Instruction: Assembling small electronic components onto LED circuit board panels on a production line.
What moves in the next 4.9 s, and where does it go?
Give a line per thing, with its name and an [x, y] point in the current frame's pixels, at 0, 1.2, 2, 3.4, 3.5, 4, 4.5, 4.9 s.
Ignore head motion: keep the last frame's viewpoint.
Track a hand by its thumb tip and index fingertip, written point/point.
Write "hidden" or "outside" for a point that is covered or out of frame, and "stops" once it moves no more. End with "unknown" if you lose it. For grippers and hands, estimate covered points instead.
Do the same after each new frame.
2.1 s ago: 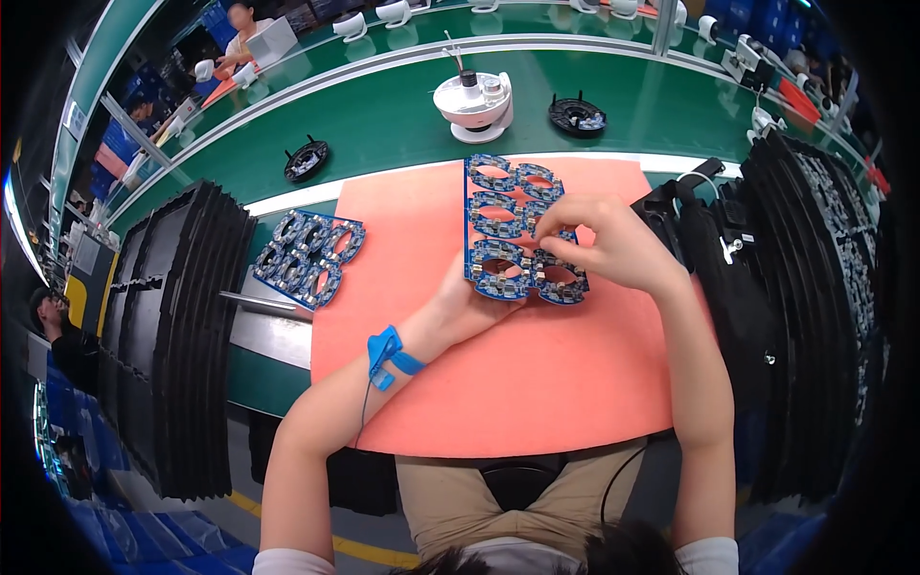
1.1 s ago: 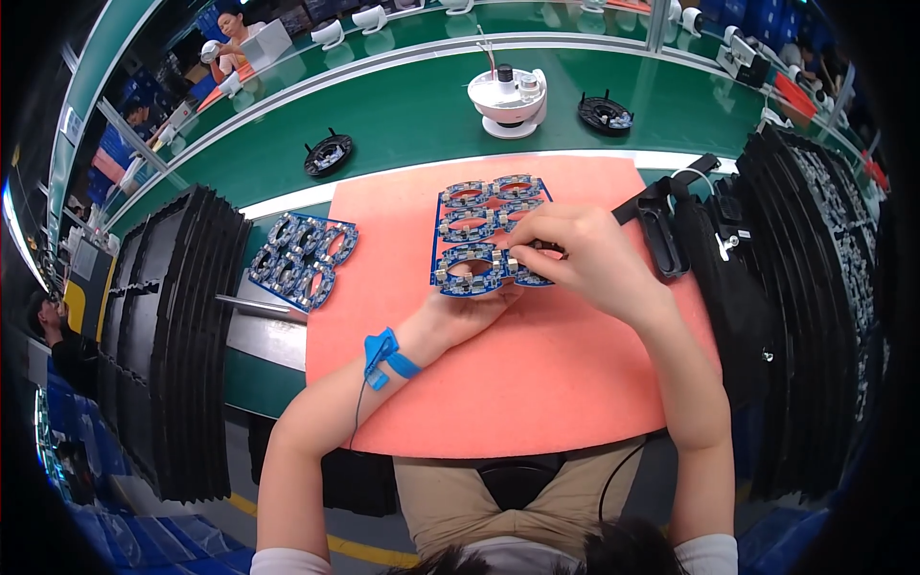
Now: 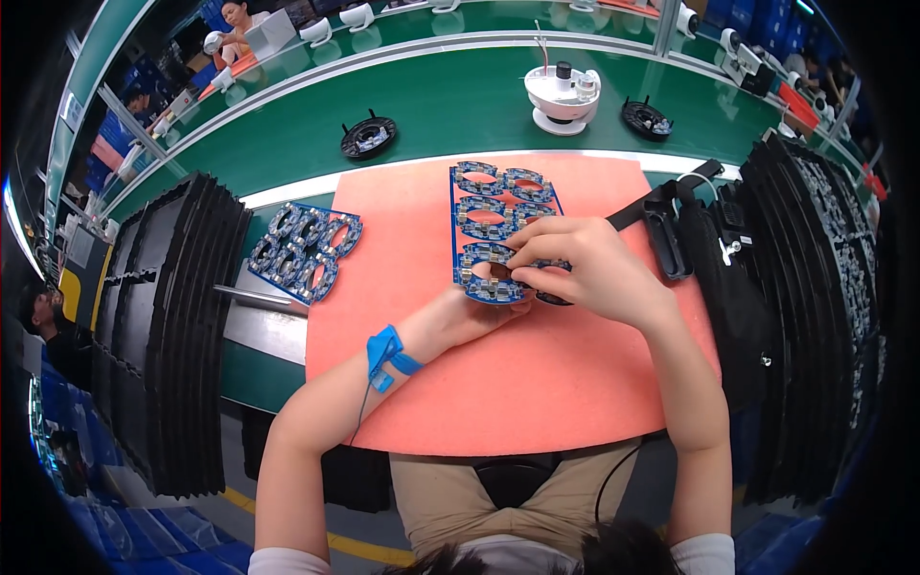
blue six-ring LED circuit board panel: [506, 226] [507, 224] [506, 225] [489, 217] [483, 218] [488, 219] [486, 220] [493, 222]
left hand: [504, 255]/[521, 258] [507, 252]/[528, 249] [504, 246]/[524, 248] [487, 225]/[527, 243] [485, 226]/[523, 242] [486, 231]/[525, 240] [483, 229]/[525, 243] [487, 229]/[531, 246]
right hand: [529, 276]/[524, 263] [543, 284]/[545, 271] [530, 261]/[533, 247] [532, 259]/[536, 254] [527, 265]/[530, 257] [522, 275]/[525, 262] [540, 259]/[537, 253] [559, 268]/[556, 256]

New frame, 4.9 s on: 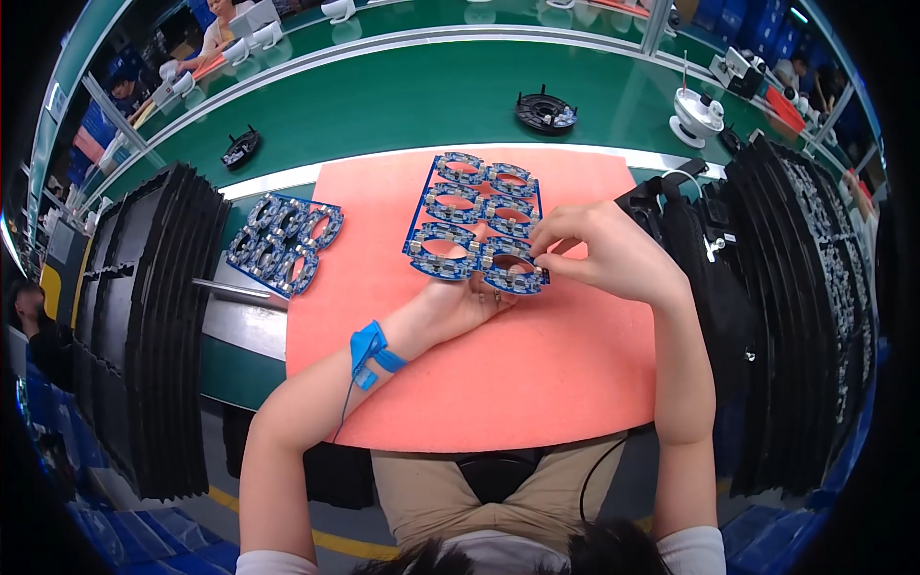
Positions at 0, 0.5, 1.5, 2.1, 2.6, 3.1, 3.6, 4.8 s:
blue six-ring LED circuit board panel: [480, 214] [484, 215] [482, 216] [486, 219] [486, 219] [487, 219] [476, 221] [445, 193]
left hand: [474, 222]/[518, 240] [477, 228]/[516, 239] [478, 223]/[517, 242] [484, 227]/[518, 238] [482, 229]/[518, 234] [481, 228]/[516, 234] [471, 230]/[503, 252] [429, 205]/[440, 221]
right hand: [549, 262]/[545, 250] [549, 260]/[551, 252] [555, 249]/[549, 243] [557, 242]/[556, 242] [551, 239]/[546, 241] [552, 249]/[550, 249] [535, 287]/[550, 269] [521, 231]/[522, 219]

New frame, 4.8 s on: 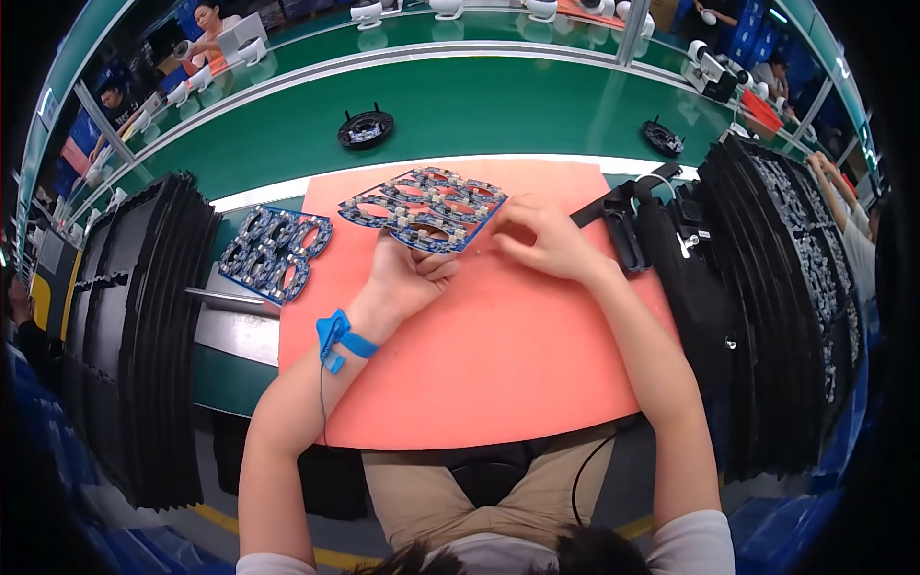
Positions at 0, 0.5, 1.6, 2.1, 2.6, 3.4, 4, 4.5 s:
blue six-ring LED circuit board panel: [427, 203] [425, 209] [439, 219] [452, 224] [451, 221] [449, 219] [452, 221] [456, 225]
left hand: [412, 215]/[423, 229] [412, 218]/[419, 234] [434, 237]/[441, 248] [463, 262]/[484, 256] [463, 271]/[498, 266] [480, 275]/[464, 290] [480, 444]/[462, 462] [462, 400]/[477, 400]
right hand: [500, 236]/[501, 226] [489, 253]/[486, 243] [523, 257]/[519, 249] [478, 320]/[472, 309] [476, 310]/[459, 301] [471, 269]/[478, 251] [445, 278]/[454, 270] [444, 287]/[454, 275]

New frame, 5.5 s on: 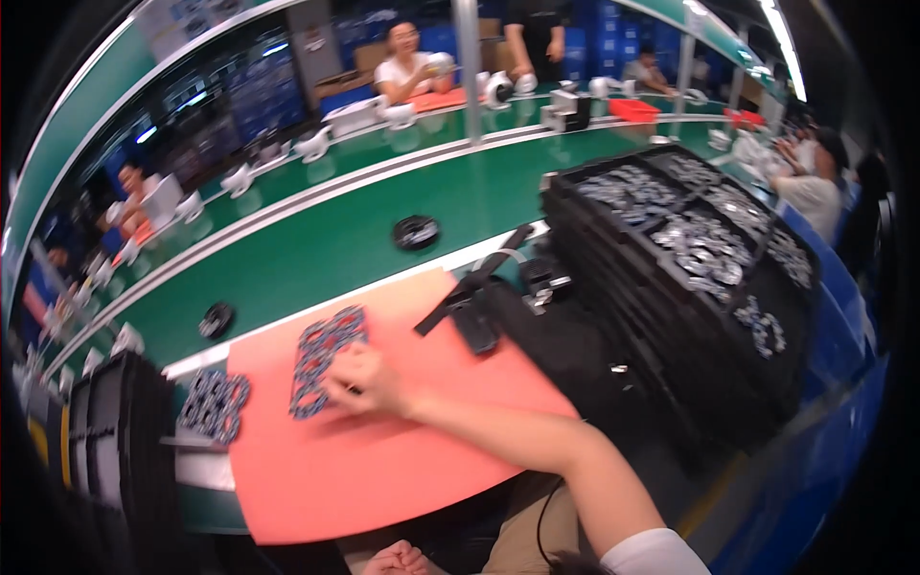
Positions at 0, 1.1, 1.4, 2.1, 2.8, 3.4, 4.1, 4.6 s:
blue six-ring LED circuit board panel: [328, 358] [336, 346] [302, 337] [296, 337] [309, 340] [315, 344] [346, 337] [368, 329]
left hand: [403, 559]/[402, 554] [299, 345]/[328, 328] [262, 339]/[289, 309] [252, 339]/[286, 309] [267, 339]/[302, 312] [284, 341]/[320, 323] [311, 336]/[336, 332] [344, 344]/[359, 334]
right hand: [328, 383]/[341, 386] [380, 315]/[372, 313] [362, 381]/[350, 365] [378, 501]/[375, 498] [401, 536]/[402, 530] [356, 470]/[340, 462] [388, 311]/[381, 318] [410, 318]/[405, 305]

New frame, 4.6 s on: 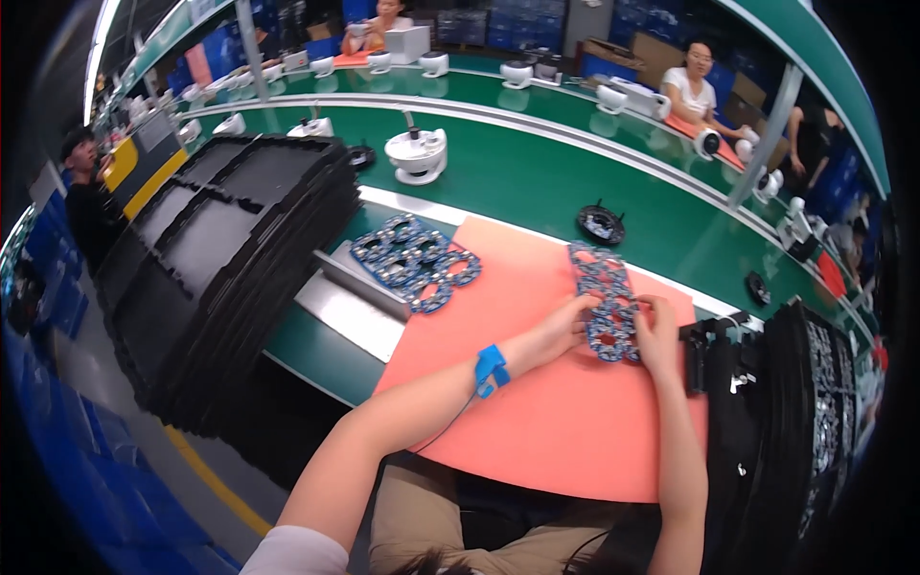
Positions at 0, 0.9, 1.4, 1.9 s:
left hand: [591, 300]/[601, 299] [561, 325]/[562, 289] [565, 326]/[567, 289] [563, 302]/[561, 275]
right hand: [639, 314]/[641, 300] [616, 288]/[615, 280] [623, 286]/[628, 288] [638, 282]/[641, 283]

